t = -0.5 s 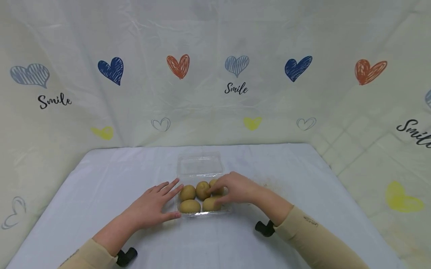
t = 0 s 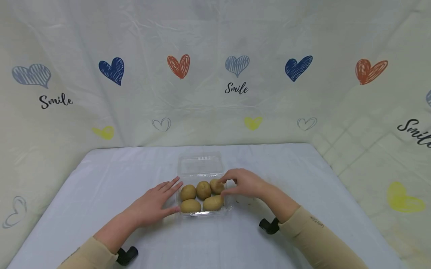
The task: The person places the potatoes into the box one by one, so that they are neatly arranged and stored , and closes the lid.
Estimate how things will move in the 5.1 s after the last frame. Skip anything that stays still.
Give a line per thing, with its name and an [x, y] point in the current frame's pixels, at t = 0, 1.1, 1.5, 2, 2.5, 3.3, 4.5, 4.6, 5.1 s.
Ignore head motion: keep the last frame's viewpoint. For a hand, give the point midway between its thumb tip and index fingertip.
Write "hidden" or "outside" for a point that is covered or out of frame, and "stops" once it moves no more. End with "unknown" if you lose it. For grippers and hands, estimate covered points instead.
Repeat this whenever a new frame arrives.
clear plastic box's hinged lid: [201, 164] [201, 164] [201, 161] [201, 155] [201, 162] [204, 186] [204, 195] stops
left hand: [186, 196] [184, 179] [185, 177] [184, 176] [182, 178] [182, 193] [185, 199] stops
right hand: [225, 191] [229, 179] [229, 177] [230, 172] [234, 174] [238, 184] [235, 197] stops

